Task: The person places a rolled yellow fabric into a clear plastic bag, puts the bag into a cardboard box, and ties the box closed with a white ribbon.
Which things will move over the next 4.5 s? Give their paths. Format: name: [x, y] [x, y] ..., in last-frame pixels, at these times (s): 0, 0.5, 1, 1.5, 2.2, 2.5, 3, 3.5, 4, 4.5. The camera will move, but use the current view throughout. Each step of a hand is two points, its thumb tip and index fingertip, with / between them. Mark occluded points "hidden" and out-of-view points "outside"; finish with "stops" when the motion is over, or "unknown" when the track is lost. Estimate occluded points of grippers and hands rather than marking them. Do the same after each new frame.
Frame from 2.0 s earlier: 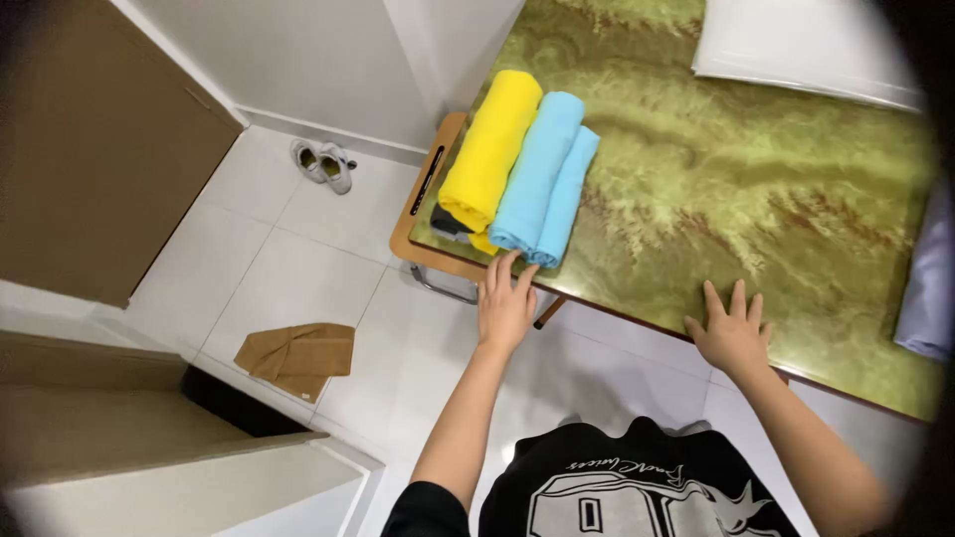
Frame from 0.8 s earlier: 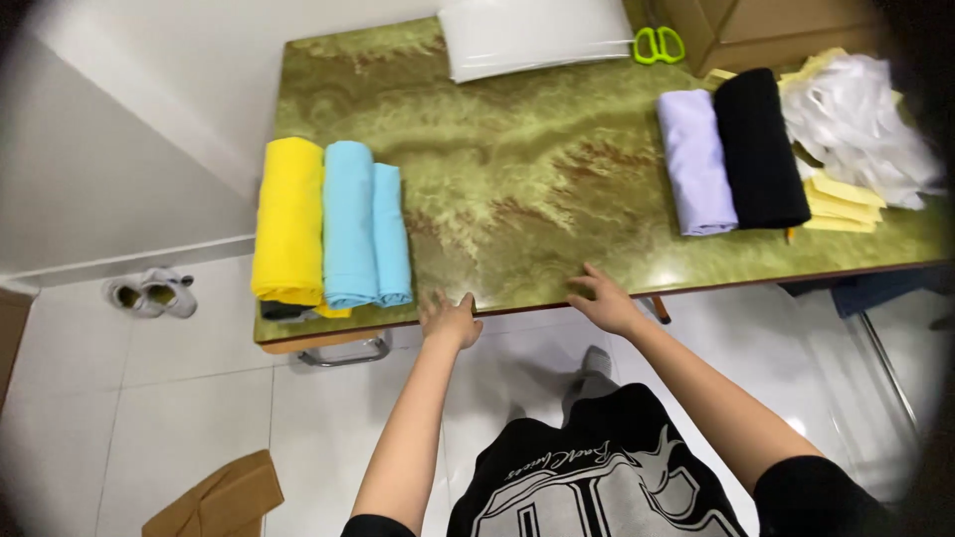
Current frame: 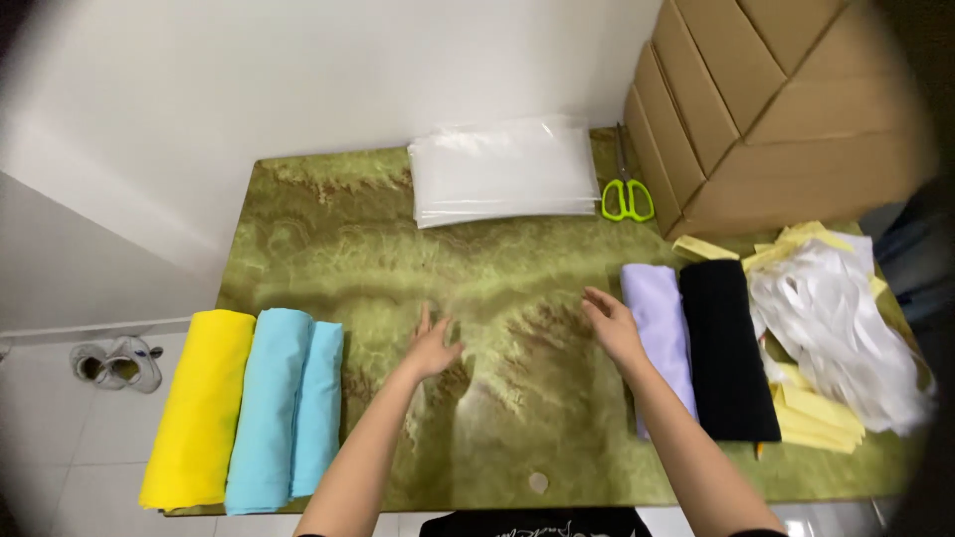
clear plastic bag: [504, 173] [504, 173] [505, 169] [501, 233] [497, 236] [463, 259] [480, 306] [475, 310] stops
left hand: [465, 345]/[451, 321] [446, 240]/[428, 222] [456, 212]/[435, 197] [430, 266]/[417, 276] [365, 223]/[377, 200] [358, 228]/[341, 241] [413, 404]/[413, 401] [426, 445]/[423, 438] [429, 455]/[430, 470] [420, 454]/[427, 474]
right hand: [581, 302]/[584, 290] [611, 222]/[610, 215] [591, 195]/[599, 185] [572, 253]/[580, 248] [613, 226]/[618, 184] [558, 313]/[561, 308] [574, 320]/[584, 296] [447, 462]/[451, 458] [429, 462]/[439, 470] [419, 456]/[423, 481]

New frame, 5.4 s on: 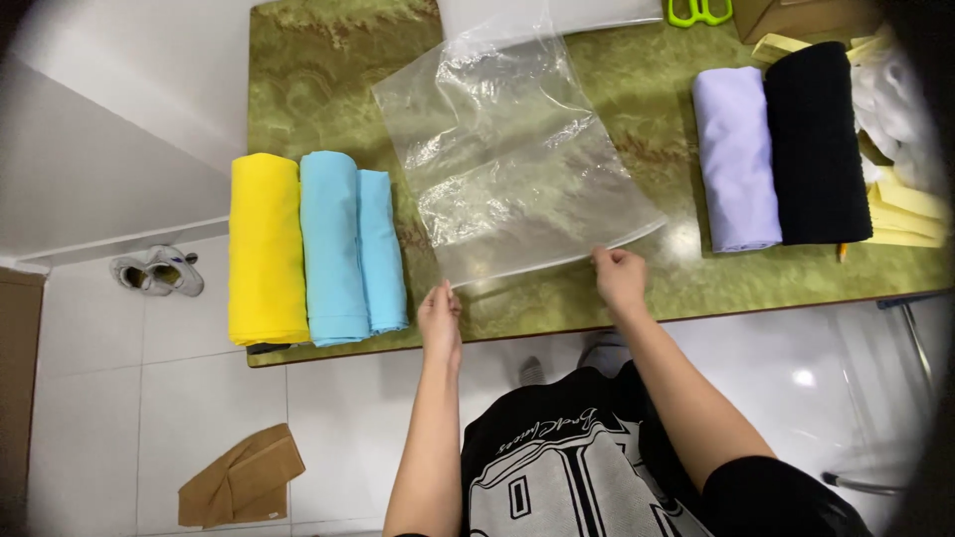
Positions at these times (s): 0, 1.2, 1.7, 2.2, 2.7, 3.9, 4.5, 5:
rolled yellow fabric: [267, 249] [267, 249] [267, 249] [267, 249] [267, 249] [178, 226] [579, 234] [654, 254]
clear plastic bag: [507, 154] [520, 162] [525, 174] [508, 166] [499, 154] [499, 171] [487, 178] [486, 178]
left hand: [447, 282]/[450, 299] [513, 289]/[516, 271] [488, 244]/[488, 211] [491, 250]/[485, 216] [489, 284]/[488, 259] [185, 231]/[187, 237] [585, 263]/[542, 224] [573, 293]/[564, 264]
right hand: [598, 252]/[595, 262] [576, 277]/[575, 280] [506, 214]/[509, 178] [459, 173]/[482, 61] [527, 272]/[516, 215] [542, 281]/[536, 274] [584, 225]/[566, 221] [637, 231]/[675, 239]

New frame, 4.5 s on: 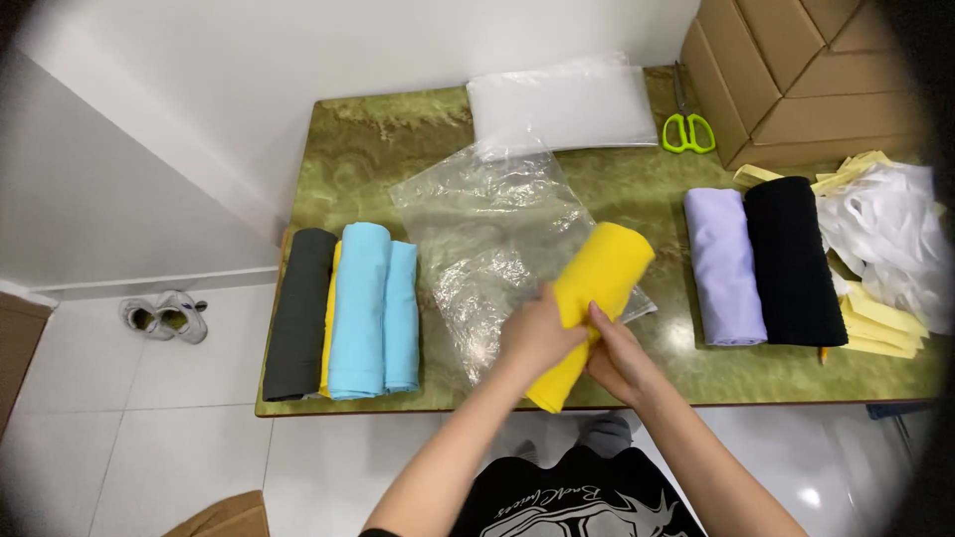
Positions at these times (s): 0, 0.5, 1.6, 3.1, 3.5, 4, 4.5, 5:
rolled yellow fabric: [588, 309] [653, 336] [588, 339] [538, 271] [532, 267] [504, 226] [488, 172] [493, 185]
clear plastic bag: [510, 254] [507, 254] [506, 255] [528, 253] [522, 254] [514, 251] [525, 240] [510, 259]
left hand: [592, 333]/[555, 297] [579, 364]/[571, 337] [509, 368]/[534, 326] [489, 372]/[498, 345] [482, 368]/[491, 346] [470, 366]/[482, 344] [470, 370]/[480, 347] [474, 380]/[476, 360]
right hand: [592, 301]/[576, 298] [637, 313]/[672, 324] [569, 316]/[584, 321] [555, 307]/[538, 279] [542, 327]/[514, 291] [505, 255]/[491, 242] [490, 223]/[475, 188] [549, 274]/[564, 222]

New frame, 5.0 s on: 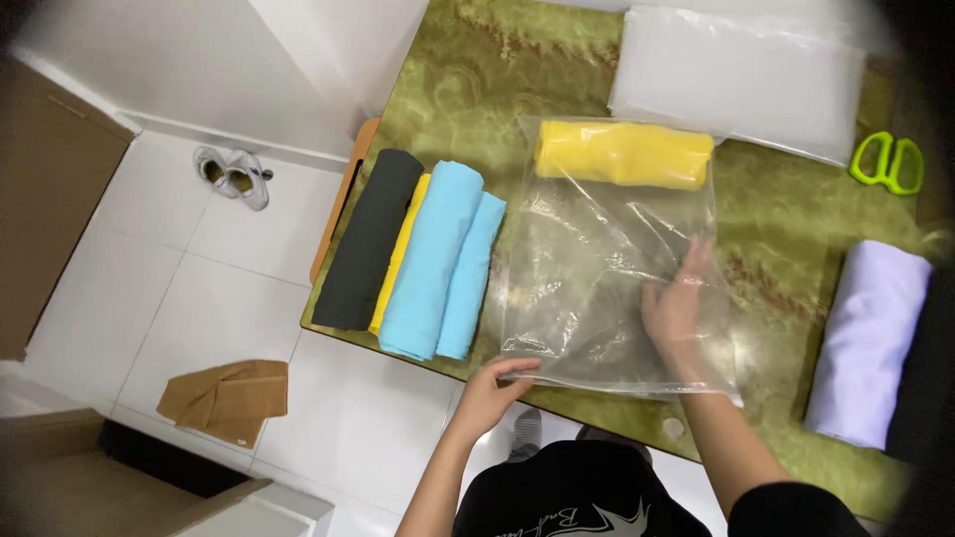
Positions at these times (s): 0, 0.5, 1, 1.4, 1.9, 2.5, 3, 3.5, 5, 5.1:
rolled yellow fabric: [624, 154] [624, 154] [615, 163] [630, 189] [637, 226] stops
clear plastic bag: [616, 258] [612, 267] [607, 266] [619, 289] [623, 318] [635, 306] [634, 306] [629, 312] stops
left hand: [533, 380]/[541, 359] [525, 353]/[527, 337] [517, 360]/[519, 338] [506, 354]/[480, 317] [516, 354]/[502, 301] [617, 291]/[617, 250] [588, 299]/[584, 259] [584, 305]/[570, 262] [558, 373]/[559, 333] [552, 374]/[549, 335]
right hand: [650, 284]/[696, 234] [616, 405]/[630, 351] [707, 357]/[724, 362] [709, 408]/[723, 412] [712, 382]/[735, 386] [633, 285]/[638, 249] [598, 311]/[602, 277] [682, 307]/[700, 279] [675, 379]/[697, 351] [701, 391]/[732, 373]

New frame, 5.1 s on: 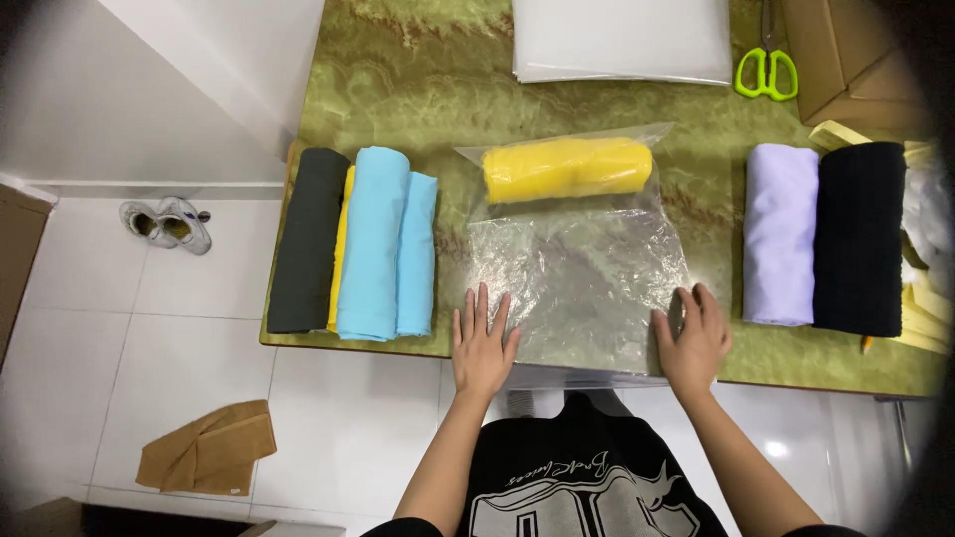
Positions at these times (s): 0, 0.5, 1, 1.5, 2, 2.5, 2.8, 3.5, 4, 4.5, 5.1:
clear plastic bag: [576, 258] [584, 265] [580, 255] [569, 245] [568, 237] [563, 239] [560, 242] [580, 233] [580, 264] [576, 261] [578, 216]
left hand: [519, 330]/[508, 294] [555, 346]/[538, 311] [618, 324]/[615, 313] [688, 240]/[677, 234] [680, 233]/[657, 248] [655, 242]/[647, 257] [660, 234]/[649, 257] [519, 303]/[510, 311] [486, 286]/[491, 317] [481, 270]/[476, 273] [474, 180]/[484, 188]
right hand: [656, 313]/[679, 289] [714, 341]/[723, 315] [712, 290]/[703, 276] [681, 239]/[672, 240] [685, 232]/[672, 234] [664, 232]/[653, 246] [672, 217]/[659, 232] [727, 204]/[717, 229] [751, 237]/[745, 274] [682, 250]/[683, 258] [699, 170]/[701, 175]

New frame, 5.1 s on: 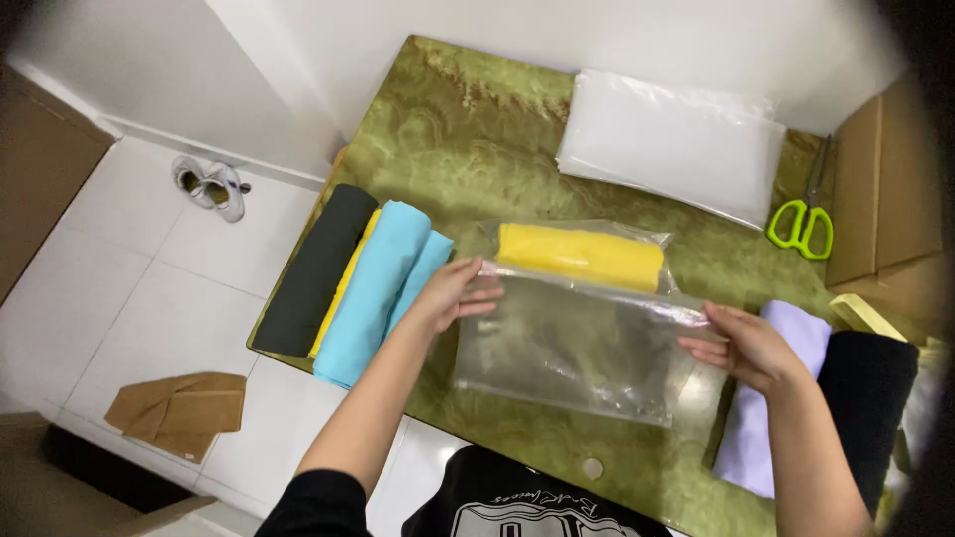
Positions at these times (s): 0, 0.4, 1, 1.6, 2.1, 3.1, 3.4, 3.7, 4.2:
rolled yellow fabric: [580, 257] [584, 227] [575, 306] [573, 316] [572, 316] [569, 364] [569, 366] [571, 364] [571, 379]
clear plastic bag: [575, 321] [595, 242] [571, 337] [570, 349] [568, 346] [573, 346] [573, 350] [575, 349] [572, 359]
left hand: [482, 260]/[491, 267] [490, 192]/[500, 201] [467, 364]/[460, 370] [493, 326]/[463, 303] [501, 279]/[488, 283] [482, 327]/[484, 323] [489, 336]/[491, 332] [482, 334]/[487, 332] [470, 338]/[471, 341]
right hand: [706, 310]/[707, 314] [732, 253]/[731, 253] [652, 418]/[664, 422] [673, 346]/[690, 337] [646, 315]/[665, 316] [667, 379]/[658, 381] [661, 388]/[664, 379] [664, 383]/[667, 380] [666, 396]/[664, 398]

